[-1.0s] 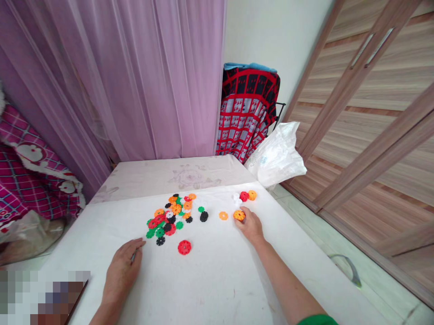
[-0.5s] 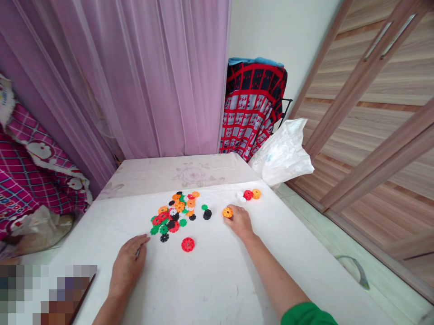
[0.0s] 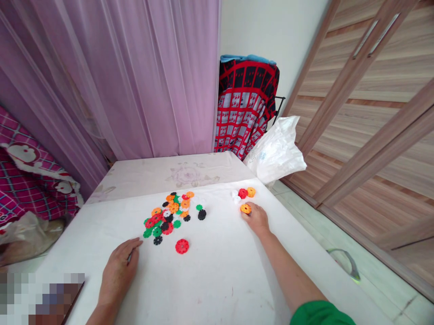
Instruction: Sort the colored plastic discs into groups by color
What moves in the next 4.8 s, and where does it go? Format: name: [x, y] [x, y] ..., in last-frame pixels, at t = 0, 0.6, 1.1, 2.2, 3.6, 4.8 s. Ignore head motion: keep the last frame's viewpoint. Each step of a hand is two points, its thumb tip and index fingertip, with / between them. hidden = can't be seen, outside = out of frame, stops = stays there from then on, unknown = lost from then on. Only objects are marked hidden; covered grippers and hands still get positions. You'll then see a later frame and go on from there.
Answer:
stack of orange discs: [246, 209] [256, 199] stops
right hand: [245, 212]/[246, 205] [253, 202]/[258, 194] [254, 202]/[260, 201] [253, 201]/[259, 200] [252, 198]/[260, 198] [225, 234]/[220, 230]

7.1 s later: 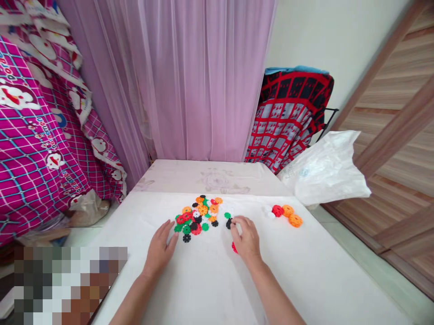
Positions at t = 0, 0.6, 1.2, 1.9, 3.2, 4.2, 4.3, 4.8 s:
black disc: [230, 223] [230, 223] [230, 223] [230, 223] [243, 207] stops
pile of mixed colored discs: [197, 217] [195, 217] [199, 233] stops
left hand: [174, 232]/[174, 222] [193, 216]/[187, 202] [199, 252]/[193, 220] [204, 254]/[197, 224] [201, 253]/[195, 222] stops
right hand: [231, 223]/[228, 221] [194, 205]/[194, 204] [225, 202]/[226, 202] [243, 221]/[234, 209] [243, 210]/[245, 202] [240, 202]/[240, 203] [241, 200]/[242, 201] [247, 218]/[248, 217]

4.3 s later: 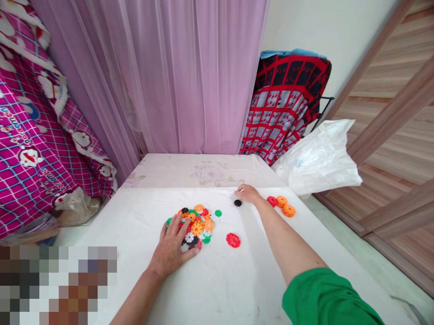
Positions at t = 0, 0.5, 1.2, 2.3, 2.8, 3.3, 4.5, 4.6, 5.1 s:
stack of black discs: hidden [244, 211] [245, 217] [245, 218] [247, 219] [244, 215] [246, 216] [246, 217] [243, 209]
right hand: [236, 194]/[236, 194] [242, 212]/[243, 210] [244, 222]/[239, 212] [249, 223]/[249, 218] [252, 227]/[254, 227] [243, 216]/[245, 216] [248, 221]/[248, 208] [243, 217]/[247, 208] [243, 212]/[242, 207]

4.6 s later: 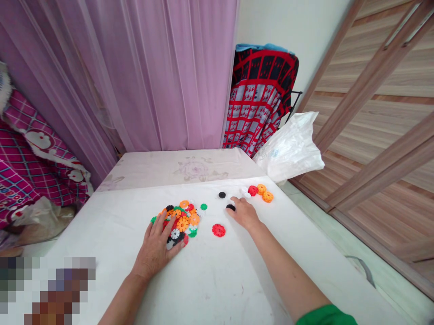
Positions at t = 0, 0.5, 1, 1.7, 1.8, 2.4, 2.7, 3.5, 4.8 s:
stack of black discs: [231, 208] [228, 201] [228, 195] stops
green disc: [203, 207] [203, 207] [203, 207] [203, 207] [203, 207] [203, 207] [203, 207] [204, 207] [220, 215]
left hand: [181, 240]/[175, 218] [181, 240]/[176, 218] [180, 240]/[175, 218] [180, 241]/[176, 218] [180, 241]/[176, 218] [180, 240]/[175, 218] [180, 241]/[176, 219] [180, 239]/[175, 218] [168, 254]/[166, 235]
right hand: [228, 209]/[231, 200] [228, 204]/[227, 199] [228, 199]/[229, 193] [224, 195]/[225, 189] [231, 198]/[229, 198] [232, 201]/[228, 201] [227, 202]/[223, 202] [205, 210]/[203, 206] [231, 233]/[225, 231]

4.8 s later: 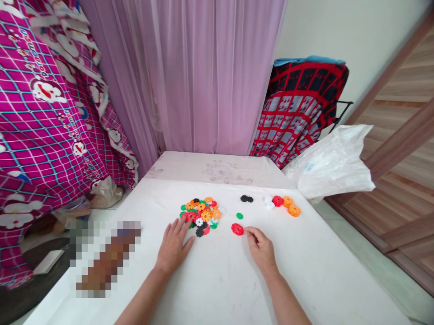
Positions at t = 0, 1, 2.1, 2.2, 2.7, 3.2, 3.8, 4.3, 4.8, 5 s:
pile of mixed colored discs: [201, 215] [201, 215] [205, 225] [204, 226] [205, 227] [205, 226] [206, 229] [209, 221] stops
left hand: [191, 236]/[190, 221] [203, 245]/[197, 223] [211, 219]/[210, 205] [218, 215]/[216, 204] [203, 244]/[204, 224] [201, 223]/[195, 205] [205, 219]/[204, 205] [200, 236]/[202, 221] stops
right hand: [249, 233]/[243, 231] [244, 244]/[238, 244] [236, 229]/[232, 230] [236, 230]/[232, 231] [236, 229]/[231, 229] [234, 229]/[229, 230] [232, 230]/[228, 230] [224, 242]/[225, 232] [247, 231]/[247, 226] [246, 228]/[248, 220]

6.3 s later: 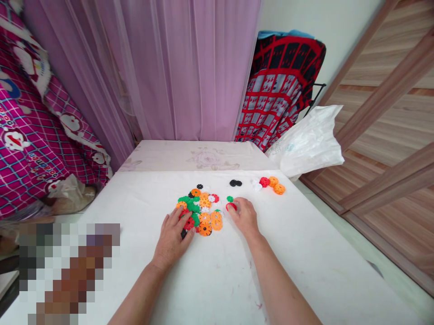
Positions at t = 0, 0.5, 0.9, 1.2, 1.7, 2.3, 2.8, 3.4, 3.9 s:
light orange disc: [216, 218] [216, 218] [216, 218] [216, 218] [217, 216] [247, 210] [239, 220] [249, 206] [248, 207]
right hand: [230, 205]/[232, 202] [237, 202]/[233, 199] [228, 201]/[224, 196] [226, 212]/[222, 211] [216, 221]/[213, 210] [248, 213]/[248, 203] [239, 223]/[238, 215] [249, 210]/[246, 207] [213, 226]/[217, 222]

